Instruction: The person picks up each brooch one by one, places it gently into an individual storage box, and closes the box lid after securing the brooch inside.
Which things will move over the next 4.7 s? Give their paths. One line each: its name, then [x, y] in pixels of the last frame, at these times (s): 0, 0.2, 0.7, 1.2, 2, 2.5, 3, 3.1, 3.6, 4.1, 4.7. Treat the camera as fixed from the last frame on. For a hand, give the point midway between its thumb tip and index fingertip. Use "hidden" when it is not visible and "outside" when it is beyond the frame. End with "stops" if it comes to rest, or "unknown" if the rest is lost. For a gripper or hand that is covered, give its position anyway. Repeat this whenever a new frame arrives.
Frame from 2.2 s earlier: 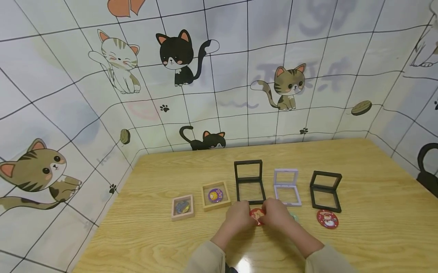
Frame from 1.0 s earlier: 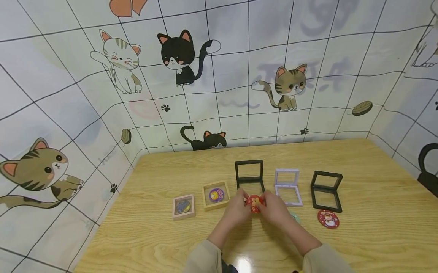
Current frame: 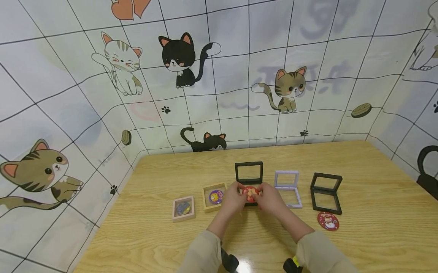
right hand: [257, 195] [257, 193] [257, 189] [257, 188] [257, 191] [258, 192] [258, 192] [258, 193] [258, 196] [259, 196] [263, 207]

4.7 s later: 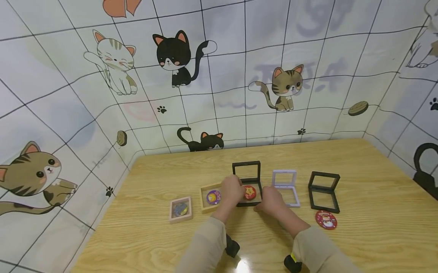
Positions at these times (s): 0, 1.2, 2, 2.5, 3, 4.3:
left hand: [243, 190] [239, 169] [242, 175] [243, 185] [244, 187] [246, 197]

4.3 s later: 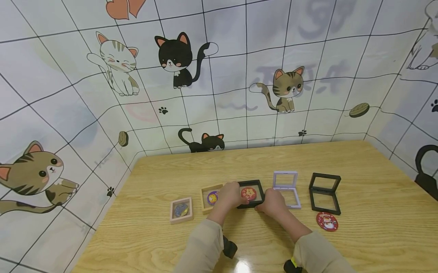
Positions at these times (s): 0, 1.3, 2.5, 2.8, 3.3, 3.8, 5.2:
teal round brooch: hidden hidden [289, 223] [289, 223] [289, 223] [287, 221] [288, 198]
left hand: [247, 198] [247, 199] [270, 210] [279, 217] [284, 222] [283, 221] [285, 197]
right hand: [262, 207] [262, 207] [288, 210] [296, 217] [298, 224] [296, 221] [296, 199]

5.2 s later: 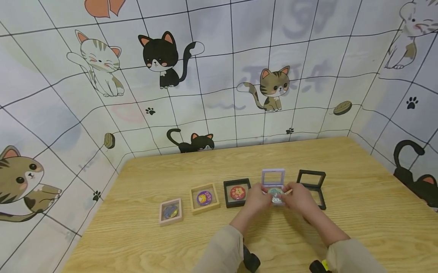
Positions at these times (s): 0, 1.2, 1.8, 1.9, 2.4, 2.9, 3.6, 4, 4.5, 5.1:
left hand: [273, 195] [273, 190] [272, 192] [271, 193] [271, 193] [272, 196] [273, 195] [273, 196] [274, 194] [263, 177]

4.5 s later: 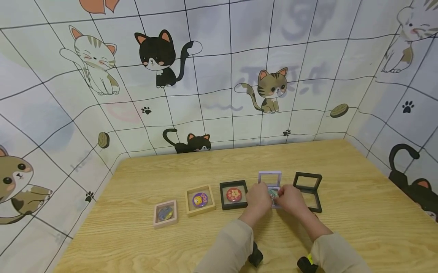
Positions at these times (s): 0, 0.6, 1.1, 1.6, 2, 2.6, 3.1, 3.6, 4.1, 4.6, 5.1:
left hand: [270, 197] [260, 179] [264, 180] [268, 180] [269, 185] [269, 192] [270, 196] [270, 197] [271, 198] [270, 196] [280, 205]
right hand: [281, 200] [281, 207] [280, 207] [280, 207] [280, 207] [281, 206] [280, 206] [280, 207] [281, 207] [281, 208] [293, 209]

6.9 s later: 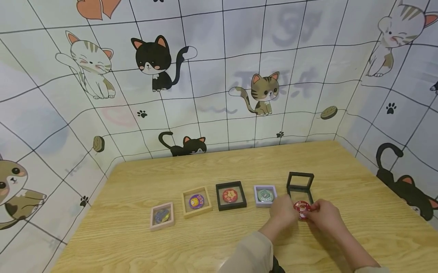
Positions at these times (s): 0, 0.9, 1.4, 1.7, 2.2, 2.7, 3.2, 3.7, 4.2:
red round brooch with white figure: [302, 210] [302, 196] stops
left hand: [297, 215] [296, 199] [296, 196] [297, 195] [298, 196] stops
right hand: [312, 213] [311, 199] stops

